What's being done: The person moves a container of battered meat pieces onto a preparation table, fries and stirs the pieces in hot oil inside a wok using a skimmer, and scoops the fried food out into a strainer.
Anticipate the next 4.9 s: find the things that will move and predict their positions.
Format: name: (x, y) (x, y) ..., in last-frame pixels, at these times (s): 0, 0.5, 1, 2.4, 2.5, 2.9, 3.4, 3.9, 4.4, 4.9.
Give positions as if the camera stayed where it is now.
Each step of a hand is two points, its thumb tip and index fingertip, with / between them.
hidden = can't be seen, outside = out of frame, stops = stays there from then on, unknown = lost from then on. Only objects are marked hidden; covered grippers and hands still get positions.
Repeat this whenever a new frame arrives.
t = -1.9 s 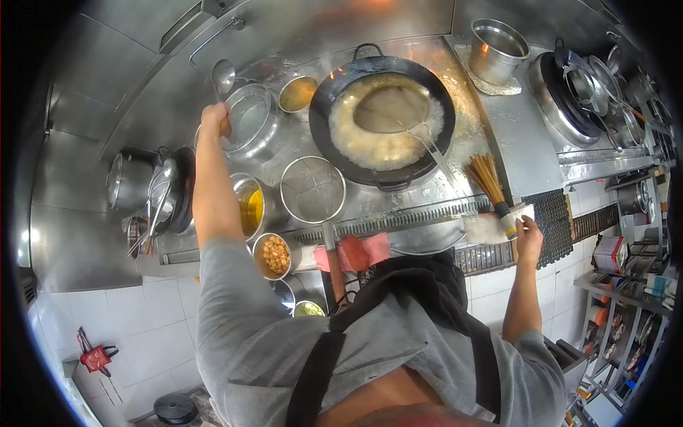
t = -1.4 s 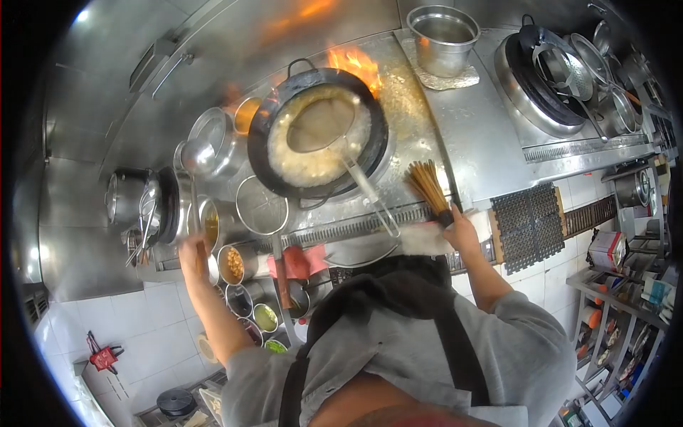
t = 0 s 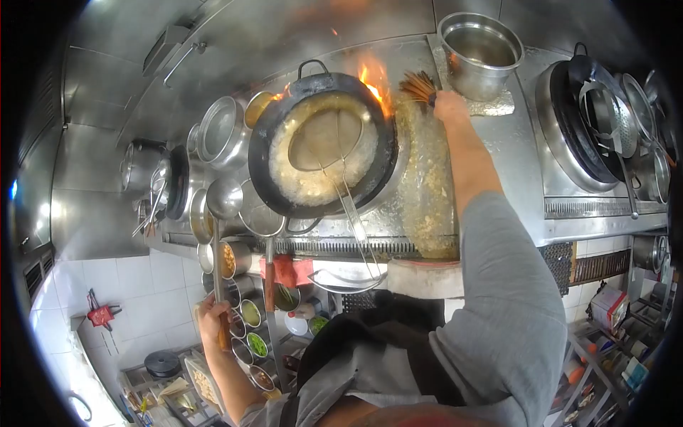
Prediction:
steel ladle with wooden grip: (218, 240) (215, 246) (214, 241) (250, 242) (294, 233) (386, 158) (400, 239) (410, 250) (364, 240) (364, 240)
bamboo wok brush: (424, 92) (434, 127) (436, 213) (429, 229) (434, 197) (433, 146) (387, 259) (387, 259) (401, 251) (387, 258)
left hand: (224, 303)/(226, 297) (225, 314)/(225, 308) (222, 307)/(221, 305) (231, 338)/(230, 313) (259, 319)/(259, 291) (358, 230)/(356, 210) (420, 277)/(412, 259) (352, 323)/(357, 313) (393, 299)/(400, 283) (400, 295)/(403, 283)
right hand: (442, 104)/(441, 102) (466, 143)/(461, 131) (461, 226)/(460, 202) (455, 254)/(454, 238) (453, 224)/(455, 211) (453, 174)/(451, 163) (432, 287)/(437, 276) (457, 294)/(460, 279) (425, 288)/(432, 259) (379, 273)/(381, 251)

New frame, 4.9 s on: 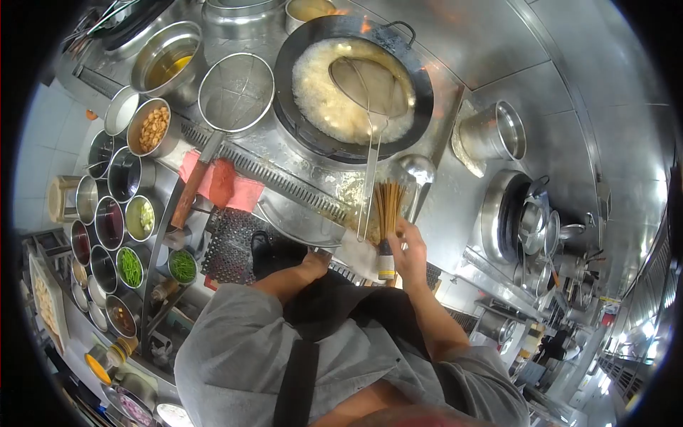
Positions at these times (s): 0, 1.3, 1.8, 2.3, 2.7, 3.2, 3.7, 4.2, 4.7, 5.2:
wire skimmer with metal handle: (372, 101) (443, 86) (393, 112) (392, 67) (373, 64) (360, 120) (399, 65) (414, 76) (429, 100) (358, 85)
left hand: (326, 265)/(329, 254) (326, 262)/(330, 252) (262, 259)/(272, 249) (186, 283)/(184, 274) (194, 277)/(192, 270) (195, 282)/(192, 275) (310, 195)/(319, 172) (252, 190)/(252, 167) (190, 201)/(193, 199) (198, 198)/(201, 189)
right hand: (387, 237)/(400, 218) (441, 203)/(446, 187) (390, 207)/(390, 205) (391, 192)/(395, 171) (392, 232)/(399, 199) (421, 272)/(423, 250) (442, 192)/(443, 172) (439, 186)/(440, 167) (440, 203)/(438, 198) (367, 171)/(366, 175)

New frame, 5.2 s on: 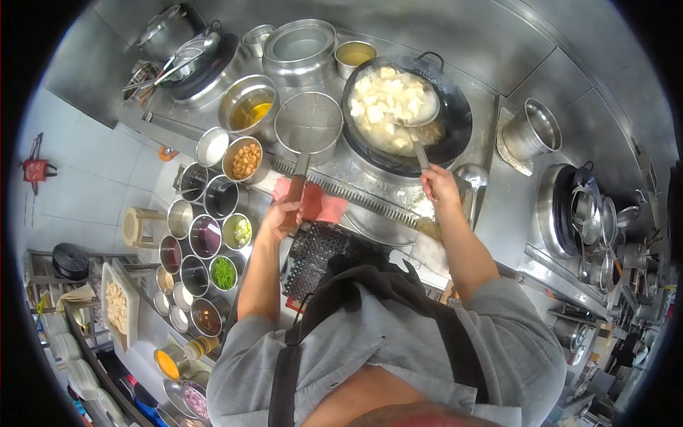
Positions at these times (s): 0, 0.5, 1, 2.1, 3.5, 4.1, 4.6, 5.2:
wire skimmer with metal handle: (409, 112) (421, 120) (441, 105) (424, 134) (447, 88) (443, 131) (425, 113) (454, 98)
mesh strainer with wooden handle: (308, 128) (301, 126) (300, 132) (301, 140) (403, 111) (390, 76) (375, 60) (393, 109)
left hand: (299, 204)/(300, 199) (303, 220)/(300, 214) (301, 228)/(298, 221) (298, 229)/(296, 223) (380, 175)/(388, 168) (363, 145)/(369, 140) (354, 126)/(358, 122) (371, 166)/(369, 165)
right hand: (426, 174)/(425, 177) (443, 189)/(438, 185) (469, 195)/(468, 181) (438, 196)/(436, 201) (481, 194)/(482, 178) (458, 200)/(458, 204) (437, 175)/(435, 175) (480, 200)/(478, 185)

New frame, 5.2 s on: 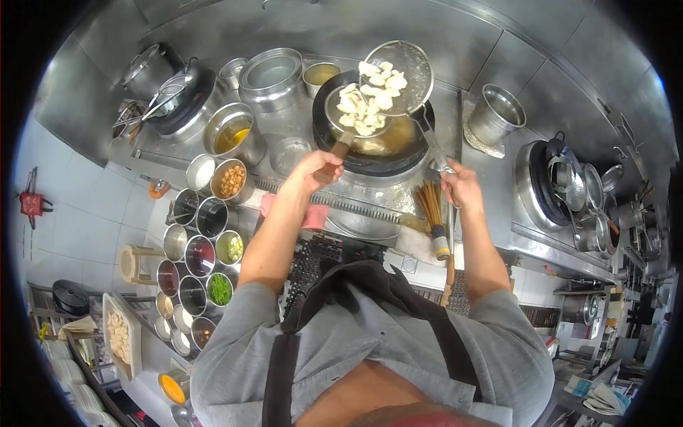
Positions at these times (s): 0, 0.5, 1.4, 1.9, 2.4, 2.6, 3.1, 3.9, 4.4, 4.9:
wire skimmer with metal handle: (402, 89) (396, 84) (368, 131) (383, 111) (390, 127) (386, 115) (410, 83) (395, 81) (410, 94) (365, 116)
mesh strainer with wooden handle: (357, 114) (369, 124) (339, 68) (332, 82) (322, 84) (321, 87) (331, 105) (359, 120) (311, 119) (278, 154)
left hand: (339, 159)/(338, 159) (345, 166)/(348, 166) (311, 114)/(314, 116) (310, 125)/(312, 126) (301, 131)/(305, 131) (299, 135)/(303, 135) (308, 157)/(309, 157) (330, 174)/(333, 171) (282, 197)/(287, 191) (264, 229)/(268, 222)
right hand: (444, 173)/(441, 162) (446, 175)/(447, 161) (397, 179)/(398, 184) (404, 161)/(403, 165) (413, 174)/(415, 179) (403, 161)/(405, 165) (441, 158)/(439, 156) (448, 173)/(451, 160) (438, 158)/(440, 153) (401, 174)/(400, 174)

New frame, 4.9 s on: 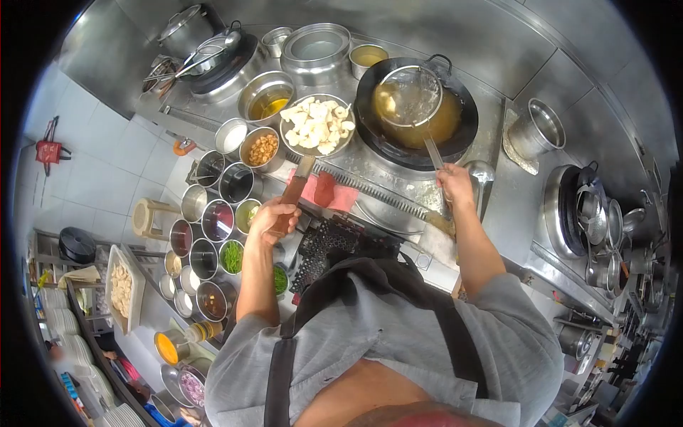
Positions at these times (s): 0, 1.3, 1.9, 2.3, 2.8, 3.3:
wire skimmer with metal handle: (413, 107) (468, 100) (423, 106) (440, 80) (494, 118) (482, 83)
left hand: (293, 206)/(298, 199) (293, 195)/(298, 192) (274, 187)/(270, 181) (339, 188)/(335, 181) (330, 191)/(318, 179) (338, 188)/(322, 172)
right hand: (440, 173)/(438, 172) (490, 176)/(495, 166) (447, 159)/(447, 161) (467, 144)/(465, 142) (510, 175)/(511, 164) (510, 166)/(511, 153)

